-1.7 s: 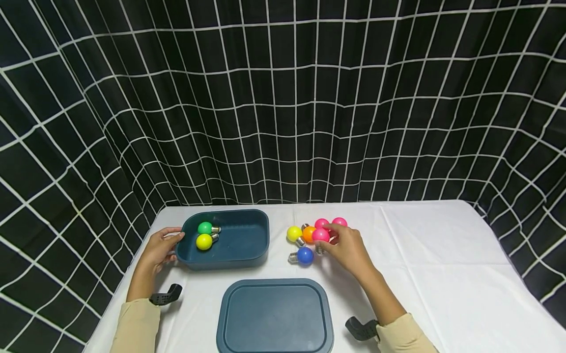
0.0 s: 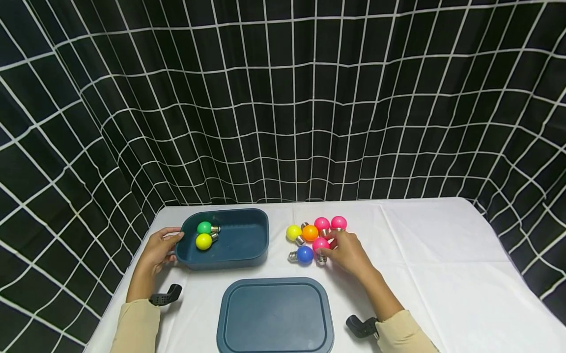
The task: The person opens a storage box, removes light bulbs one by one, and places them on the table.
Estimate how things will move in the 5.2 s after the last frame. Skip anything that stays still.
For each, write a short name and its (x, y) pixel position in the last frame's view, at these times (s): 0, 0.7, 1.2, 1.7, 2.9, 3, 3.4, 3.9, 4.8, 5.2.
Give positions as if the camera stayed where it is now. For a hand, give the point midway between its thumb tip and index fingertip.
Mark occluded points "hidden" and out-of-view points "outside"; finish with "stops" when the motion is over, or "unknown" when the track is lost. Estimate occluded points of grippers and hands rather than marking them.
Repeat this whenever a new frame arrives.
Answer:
right hand: (331, 238) (330, 239) (330, 240) (330, 235) (312, 240) (310, 241) (300, 245) (285, 243) (257, 238) (251, 238)

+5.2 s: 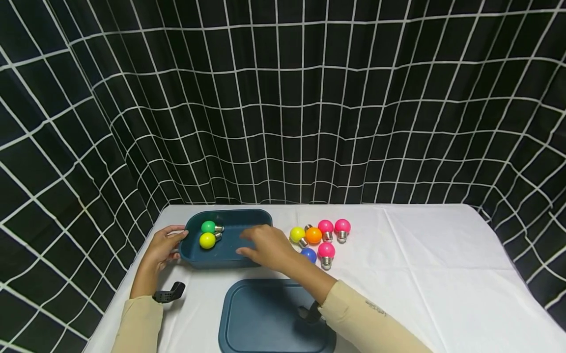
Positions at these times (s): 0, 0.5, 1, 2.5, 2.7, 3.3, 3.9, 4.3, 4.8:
yellow light bulb: (209, 240) (209, 240) (209, 240) (206, 241) (206, 243) (209, 245) (214, 242) (218, 237) (221, 236)
right hand: (255, 238) (243, 233) (234, 230) (224, 237) (224, 237) (228, 238) (230, 235) (234, 230) (238, 230)

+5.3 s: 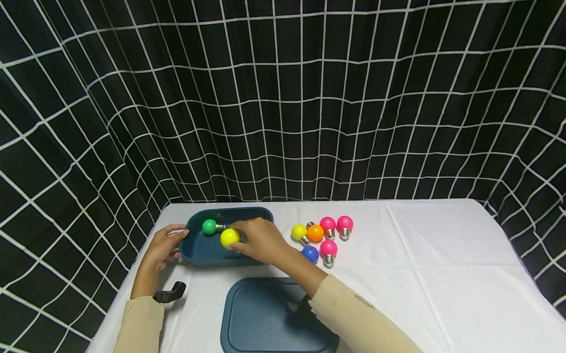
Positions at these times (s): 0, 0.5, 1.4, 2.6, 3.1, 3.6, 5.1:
yellow light bulb: (230, 238) (247, 240) (281, 245) (318, 234) (328, 232) (335, 233) (344, 244)
right hand: (246, 232) (262, 233) (293, 239) (329, 228) (338, 227) (345, 226) (352, 236)

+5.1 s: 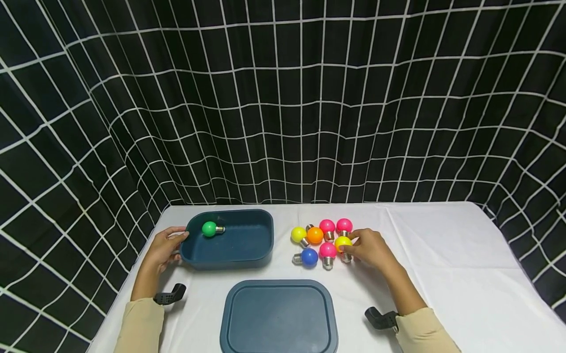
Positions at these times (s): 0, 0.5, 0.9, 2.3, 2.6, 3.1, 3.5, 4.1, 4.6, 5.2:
right hand: (351, 238) (351, 238) (351, 236) (308, 223) (287, 219) (267, 218) (249, 221) (232, 223) (228, 225) (226, 226)

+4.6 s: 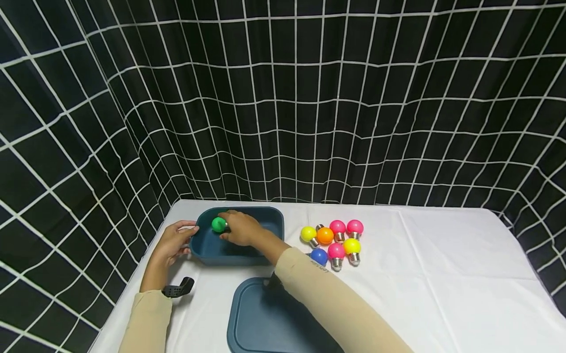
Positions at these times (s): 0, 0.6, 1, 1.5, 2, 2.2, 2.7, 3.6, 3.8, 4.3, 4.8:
green light bulb: (219, 226) (218, 225) (219, 226) (218, 240) (218, 237) (220, 235) (229, 233) (251, 229) (261, 229) (288, 228) (313, 227)
right hand: (237, 221) (236, 222) (234, 227) (235, 234) (234, 233) (236, 231) (245, 229) (266, 225) (275, 225) (300, 223) (323, 222)

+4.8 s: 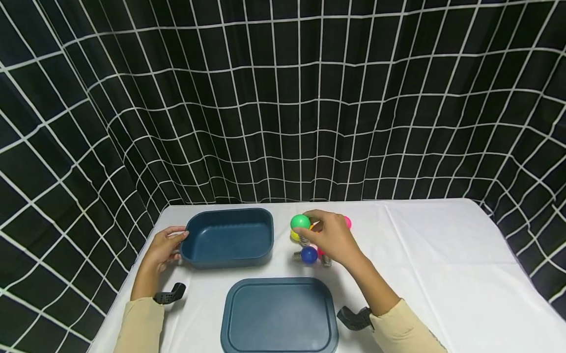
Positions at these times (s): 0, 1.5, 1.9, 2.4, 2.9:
green light bulb: (301, 226) (354, 232) (357, 236) (357, 238) (357, 240)
right hand: (310, 219) (360, 223) (362, 227) (363, 231) (363, 232)

